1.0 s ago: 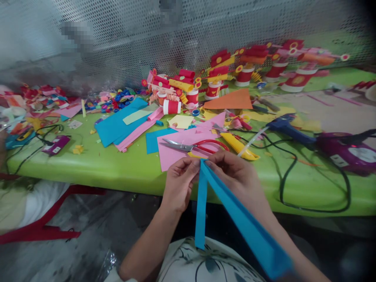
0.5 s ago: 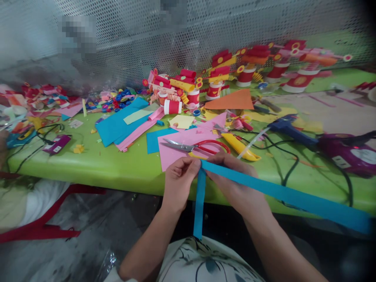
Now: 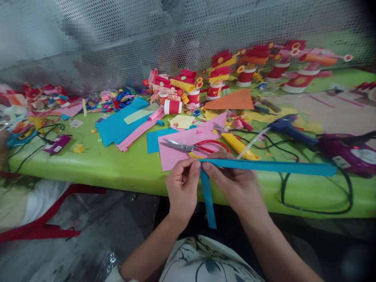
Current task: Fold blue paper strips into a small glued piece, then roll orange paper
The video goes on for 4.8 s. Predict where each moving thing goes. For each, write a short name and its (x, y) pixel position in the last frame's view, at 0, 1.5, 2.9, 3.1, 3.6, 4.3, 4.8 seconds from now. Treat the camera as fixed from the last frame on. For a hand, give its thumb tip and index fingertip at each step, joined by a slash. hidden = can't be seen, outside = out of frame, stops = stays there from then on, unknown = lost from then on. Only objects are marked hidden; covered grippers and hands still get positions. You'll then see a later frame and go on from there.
joined blue paper strips: (203, 162) (172, 148) (198, 161) (199, 162) (198, 164) (199, 160) (199, 160)
left hand: (199, 162)/(200, 162) (170, 148)/(169, 151) (197, 160)/(196, 161) (197, 160)/(196, 163) (197, 155)/(198, 160) (199, 159)/(197, 157) (198, 161)/(199, 156)
right hand: (204, 163)/(205, 164) (298, 136)/(281, 147) (200, 166)/(198, 163) (202, 166)/(199, 161) (212, 163)/(195, 161) (199, 164)/(200, 159) (200, 159)/(200, 162)

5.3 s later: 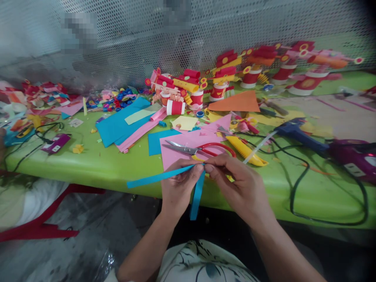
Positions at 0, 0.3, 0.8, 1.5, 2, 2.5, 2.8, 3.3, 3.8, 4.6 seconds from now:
left hand: (202, 165)/(204, 163) (205, 163)/(204, 164) (211, 165)/(207, 156) (204, 168)/(208, 163) (209, 167)/(205, 170) (207, 163)/(209, 169) (204, 161)/(206, 168) (199, 161)/(200, 168) (200, 163)/(205, 171) (209, 171)/(212, 160)
right hand: (207, 166)/(205, 168) (206, 165)/(206, 170) (208, 162)/(207, 167) (212, 165)/(215, 175) (214, 169)/(217, 179) (214, 170)/(215, 180) (213, 172)/(212, 176) (203, 181)/(204, 172) (209, 165)/(210, 168) (212, 164)/(213, 167)

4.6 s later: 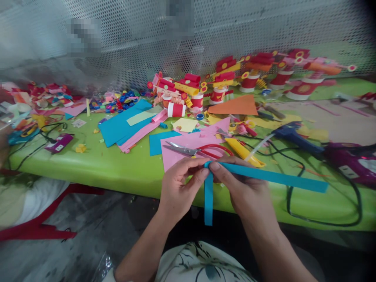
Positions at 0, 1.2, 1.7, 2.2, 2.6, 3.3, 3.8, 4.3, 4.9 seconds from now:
joined blue paper strips: (208, 165) (207, 173) (203, 159) (186, 140) (199, 142) (199, 144) (199, 144) (201, 141) (199, 144)
left hand: (208, 170)/(211, 160) (206, 170)/(207, 162) (202, 162)/(202, 155) (182, 137)/(183, 141) (194, 141)/(194, 145) (196, 139)/(193, 150) (195, 138)/(196, 145) (199, 140)/(198, 145) (197, 139)/(199, 144)
right hand: (211, 163)/(212, 167) (208, 170)/(208, 173) (203, 162)/(200, 165) (224, 153)/(223, 151) (200, 145)/(202, 150) (200, 144)/(204, 151) (199, 141)/(202, 149) (198, 143)/(200, 150) (200, 141)/(199, 147)

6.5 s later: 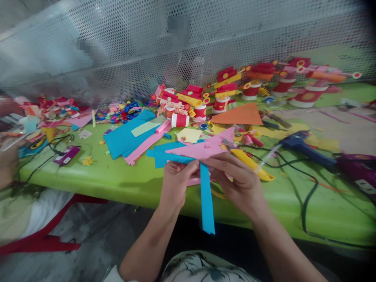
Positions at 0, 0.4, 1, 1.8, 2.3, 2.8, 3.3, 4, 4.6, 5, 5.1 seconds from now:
left hand: (202, 159)/(202, 160) (207, 163)/(205, 158) (210, 164)/(208, 160) (208, 162)/(208, 162) (204, 164)/(203, 162) (207, 164)/(204, 167) (207, 163)/(205, 166) (202, 164)/(201, 168) (210, 176)/(208, 168) (208, 174)/(209, 167) (207, 175)/(210, 166)
right hand: (213, 169)/(200, 162) (216, 168)/(203, 159) (208, 166)/(209, 166) (208, 163)/(208, 169) (210, 163)/(211, 169) (210, 166)/(211, 174) (208, 170)/(211, 173) (220, 163)/(206, 171) (208, 171)/(208, 172) stops

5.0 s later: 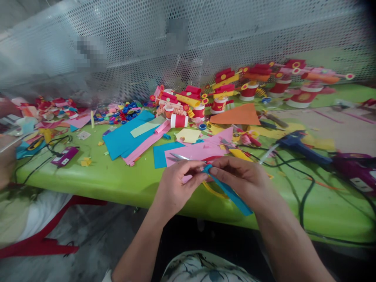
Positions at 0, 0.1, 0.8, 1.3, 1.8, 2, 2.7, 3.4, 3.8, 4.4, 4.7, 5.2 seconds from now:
joined blue paper strips: (207, 169) (207, 169) (205, 166) (208, 159) (210, 162) (209, 163) (209, 164) (207, 167) (205, 167) (207, 166) (206, 165) (209, 167)
left hand: (207, 173)/(208, 166) (207, 174)/(209, 165) (187, 154)/(192, 152) (209, 173)/(203, 165) (207, 165)/(204, 164) (205, 164)/(203, 163) (206, 160)/(207, 158) (209, 162)/(208, 163) (207, 160)/(207, 164) (206, 163)/(206, 160) (206, 162)/(205, 162) (206, 161)/(207, 165)
right hand: (209, 169)/(209, 171) (209, 169)/(209, 171) (207, 164)/(210, 167) (210, 161)/(214, 162) (210, 165)/(213, 165) (209, 168)/(212, 167) (211, 165)/(209, 168) (210, 167)/(208, 169) (205, 169)/(205, 169) (211, 166)/(210, 169) stops

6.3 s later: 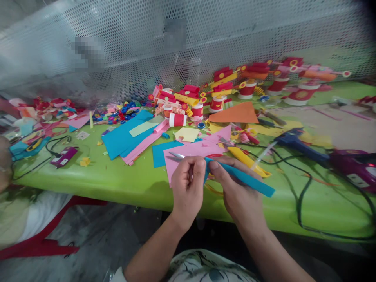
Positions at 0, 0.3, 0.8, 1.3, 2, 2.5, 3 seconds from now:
joined blue paper strips: (208, 161) (208, 161) (207, 159) (206, 159) (207, 169) (201, 162) (191, 155)
left hand: (204, 159)/(206, 162) (206, 159)/(206, 162) (204, 157)/(204, 159) (202, 157)/(203, 158) (207, 164)/(205, 170) (199, 160)/(200, 166) (189, 155)/(187, 159)
right hand: (209, 162)/(210, 164) (209, 161)/(210, 163) (210, 161)/(214, 164) (209, 160)/(212, 158) (204, 166)/(209, 165) (202, 164)/(206, 170) (241, 138)/(221, 148)

